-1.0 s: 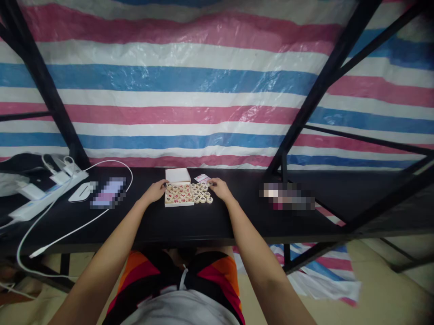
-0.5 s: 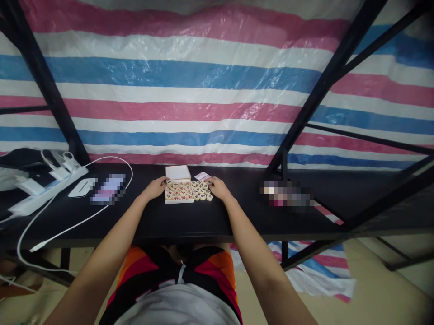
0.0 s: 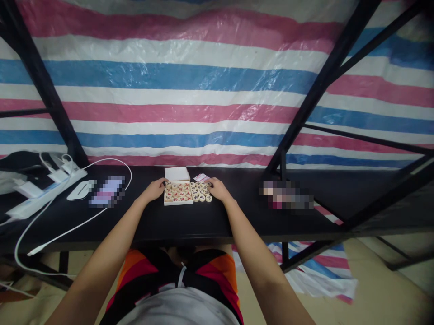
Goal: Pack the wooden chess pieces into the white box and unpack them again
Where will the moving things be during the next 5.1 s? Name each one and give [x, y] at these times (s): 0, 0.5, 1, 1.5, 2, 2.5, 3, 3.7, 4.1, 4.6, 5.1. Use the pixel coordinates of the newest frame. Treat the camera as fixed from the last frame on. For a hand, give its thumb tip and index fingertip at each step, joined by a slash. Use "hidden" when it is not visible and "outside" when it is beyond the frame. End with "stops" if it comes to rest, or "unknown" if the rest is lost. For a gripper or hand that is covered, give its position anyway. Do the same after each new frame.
round wooden chess piece, dark character: hidden [176, 188] [208, 181] [212, 188] [211, 187] [209, 188] hidden hidden hidden hidden hidden
round wooden chess piece, dark character: hidden hidden hidden hidden hidden hidden [187, 190] [216, 190] stops
left hand: [163, 186]/[169, 181] [163, 187]/[169, 182] [163, 186]/[169, 182] [166, 183]/[168, 182] [171, 187]/[170, 187] [173, 190]/[173, 186] [188, 194]/[190, 189] [172, 200]/[171, 197] [169, 203]/[170, 197] [170, 189]/[169, 186] [174, 187]/[173, 184]
right hand: [209, 188]/[204, 183] [178, 190]/[174, 187] [208, 182]/[208, 179] [214, 189]/[213, 185] [213, 189]/[211, 185] [213, 182]/[209, 180] [187, 190]/[185, 188] [217, 187]/[218, 189] [214, 189]/[215, 192] [218, 188]/[217, 196] [217, 186]/[215, 195]

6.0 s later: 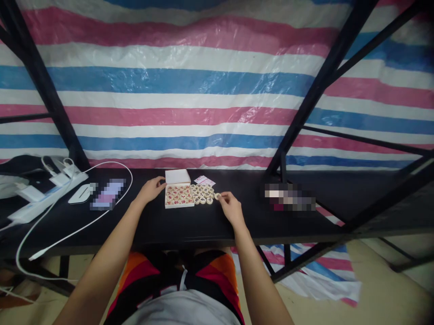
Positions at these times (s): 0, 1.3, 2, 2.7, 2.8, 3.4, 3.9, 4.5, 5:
left hand: [167, 183]/[166, 179] [170, 190]/[170, 189] [170, 190]/[171, 188] [170, 190]/[171, 188] [170, 190]/[171, 188] [170, 190]/[171, 188] [170, 190]/[171, 188] [169, 190]/[171, 188] [170, 188]/[171, 181]
right hand: [220, 194]/[219, 194] [223, 198]/[218, 196] [219, 187]/[212, 182] [208, 182]/[200, 181] [207, 182]/[200, 182] [215, 177]/[210, 181] [215, 184]/[209, 184] [216, 186]/[210, 183] [220, 188]/[210, 181]

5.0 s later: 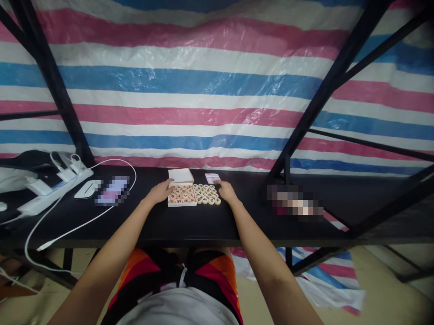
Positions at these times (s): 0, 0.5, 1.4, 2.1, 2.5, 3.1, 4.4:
round wooden chess piece, red character: hidden hidden [172, 186] [171, 183] [159, 186] [165, 188] hidden
left hand: [173, 187]/[174, 181] [172, 186]/[174, 182] [174, 186]/[171, 186] [174, 182]/[172, 181] [164, 188]/[162, 187] [168, 191]/[167, 187] [174, 192]/[173, 190]

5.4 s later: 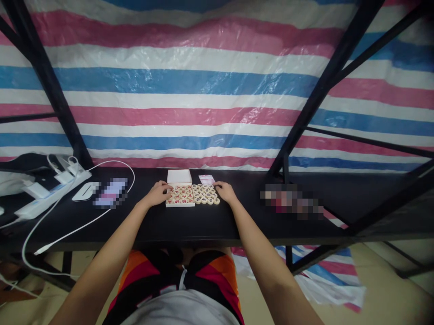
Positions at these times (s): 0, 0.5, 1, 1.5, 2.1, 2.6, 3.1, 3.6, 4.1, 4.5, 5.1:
round wooden chess piece, red character: [170, 191] [169, 191] [168, 189] [156, 188] [160, 191] [163, 194] hidden hidden hidden hidden [163, 193]
round wooden chess piece, red character: hidden hidden hidden [170, 196] [170, 196] [170, 196] [170, 196] [170, 195] [170, 194] [167, 190] [154, 196]
left hand: [170, 195]/[173, 190] [173, 192]/[172, 188] [173, 191]/[172, 188] [161, 191]/[160, 188] [161, 193]/[165, 186] [165, 194]/[166, 189] [170, 192]/[171, 188] [177, 197]/[176, 196] [172, 197]/[174, 195] [172, 192]/[174, 189] [159, 192]/[155, 195]

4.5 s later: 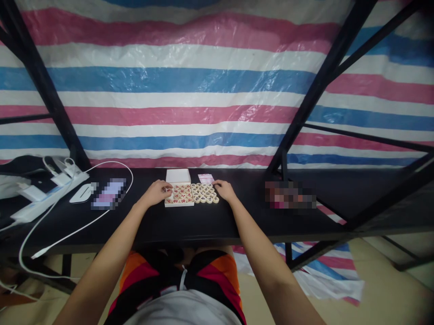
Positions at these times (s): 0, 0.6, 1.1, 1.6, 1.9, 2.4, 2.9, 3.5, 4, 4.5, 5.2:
round wooden chess piece, red character: [166, 190] [153, 196] [156, 199] [160, 199] stops
left hand: [171, 192]/[173, 189] [158, 193]/[154, 195] [158, 193]/[156, 196] [158, 196]/[161, 193] [160, 195]/[162, 193] [161, 203]/[164, 193] [164, 201]/[165, 192] [158, 188]/[159, 185] stops

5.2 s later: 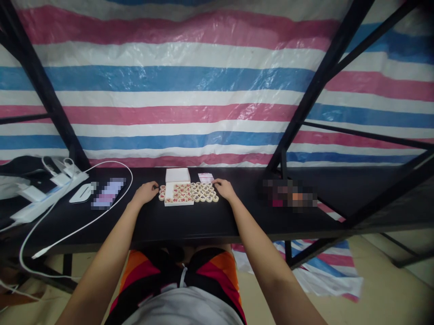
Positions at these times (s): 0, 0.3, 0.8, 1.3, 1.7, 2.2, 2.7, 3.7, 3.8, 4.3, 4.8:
round wooden chess piece, red character: [169, 200] [169, 200] [169, 200] [169, 200] [169, 200] [169, 200] [168, 196] [150, 189] [151, 189] [157, 188] hidden
left hand: [158, 189]/[159, 187] [158, 189]/[159, 188] [159, 189]/[159, 188] [160, 189]/[160, 188] [163, 186]/[165, 185] [171, 199]/[171, 196] [173, 196]/[172, 196] [154, 191]/[153, 189] [155, 191]/[154, 189] [156, 189]/[158, 185] [179, 189]/[180, 191]

